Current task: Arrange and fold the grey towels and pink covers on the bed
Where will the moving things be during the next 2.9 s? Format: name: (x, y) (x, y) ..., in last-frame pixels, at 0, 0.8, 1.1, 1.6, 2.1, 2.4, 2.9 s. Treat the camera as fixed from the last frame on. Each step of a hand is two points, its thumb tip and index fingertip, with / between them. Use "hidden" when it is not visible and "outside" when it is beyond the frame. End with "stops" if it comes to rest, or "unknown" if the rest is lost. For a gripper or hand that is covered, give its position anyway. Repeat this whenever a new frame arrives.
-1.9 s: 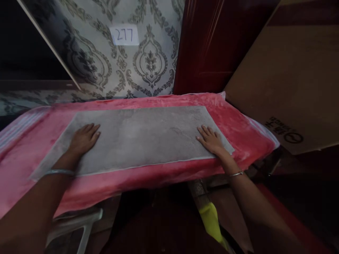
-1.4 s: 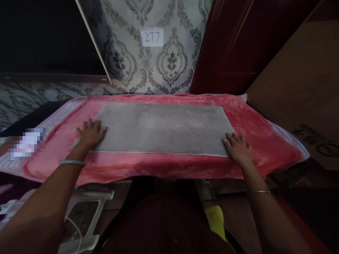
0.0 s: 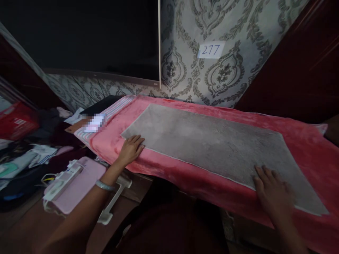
left hand: (143, 145)/(144, 140) (155, 149)/(165, 145) (156, 153)/(161, 154) (166, 157)/(172, 158) (184, 162)/(188, 164) (204, 164)/(212, 159) (222, 169)/(232, 165)
right hand: (256, 177)/(256, 167) (255, 177)/(255, 164) (256, 177)/(255, 165) (255, 175)/(254, 165) (261, 177)/(254, 169) (255, 178)/(244, 171) (286, 189)/(275, 181)

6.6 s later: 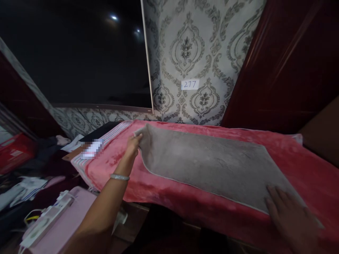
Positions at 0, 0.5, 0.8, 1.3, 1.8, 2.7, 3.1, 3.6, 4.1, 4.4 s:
grey towel: (208, 162) (218, 164) (220, 164) (220, 164) (215, 163) (218, 162) stops
left hand: (143, 135)/(144, 135) (206, 170)/(208, 170) (205, 165)/(210, 163) (203, 175)/(209, 171) (200, 175)/(205, 172) (213, 186)/(217, 180) (190, 168)/(188, 155) (188, 162)/(186, 151) (187, 165)/(189, 154) (187, 164)/(188, 153)
right hand: (269, 201)/(267, 182) (268, 198)/(265, 185) (266, 197)/(264, 184) (244, 169)/(239, 160) (204, 142)/(203, 135) (213, 147)/(212, 141) (196, 156)/(197, 146) (195, 153)/(196, 147) (195, 139)/(198, 135) (195, 139)/(198, 134)

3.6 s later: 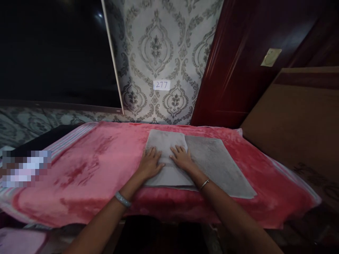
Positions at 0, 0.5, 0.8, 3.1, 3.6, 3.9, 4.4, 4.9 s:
grey towel: (191, 160) (191, 160) (191, 160) (170, 157) (167, 157) (168, 157) (171, 156) (172, 156)
left hand: (163, 165)/(161, 154) (162, 168)/(164, 157) (162, 168)/(163, 156) (162, 165)/(161, 153) (154, 160)/(159, 154) (155, 158)/(159, 154) (162, 155)/(159, 156) (159, 156)/(158, 157)
right hand: (170, 155)/(170, 148) (169, 141)/(172, 136) (169, 141)/(172, 136) (167, 141)/(164, 140) (161, 150)/(158, 146) (162, 151)/(160, 149) (201, 160)/(199, 157) (193, 165)/(192, 160)

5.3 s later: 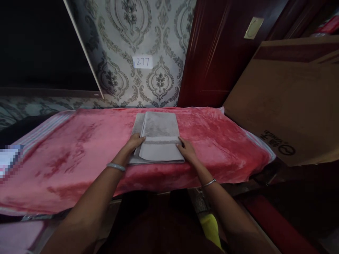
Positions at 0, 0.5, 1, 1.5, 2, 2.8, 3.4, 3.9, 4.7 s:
left hand: (147, 139)/(146, 140) (149, 126)/(145, 128) (144, 122)/(144, 122) (156, 121)/(153, 116) (157, 122)/(153, 117) (158, 148)/(161, 138) (146, 149)/(150, 145) (133, 144)/(132, 144) (132, 143)/(132, 149)
right hand: (177, 144)/(178, 137) (163, 149)/(163, 139) (163, 149)/(163, 138) (160, 122)/(164, 116) (161, 123)/(166, 118) (165, 142)/(167, 133) (182, 154)/(178, 146) (181, 147)/(179, 145) (179, 142)/(179, 145)

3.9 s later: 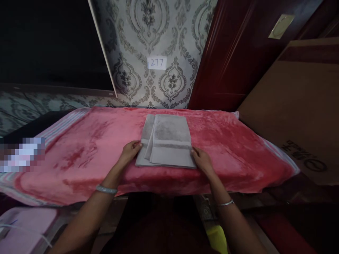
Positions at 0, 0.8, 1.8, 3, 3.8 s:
left hand: (143, 144)/(142, 143) (142, 143)/(141, 149) (144, 146)/(142, 146) (141, 143)/(140, 148) (144, 132)/(141, 137)
right hand: (191, 151)/(189, 148) (189, 145)/(188, 148) (189, 150)/(189, 143) (188, 145)/(187, 148) (184, 135)/(184, 132)

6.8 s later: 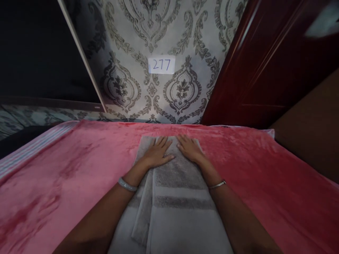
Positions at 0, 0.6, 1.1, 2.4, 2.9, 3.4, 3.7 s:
grey towel: (171, 187) (171, 187) hidden (158, 218) (158, 232) (152, 226) (155, 221)
left hand: (174, 155)/(173, 139) (172, 163)/(170, 148) (174, 248)/(184, 207) unknown

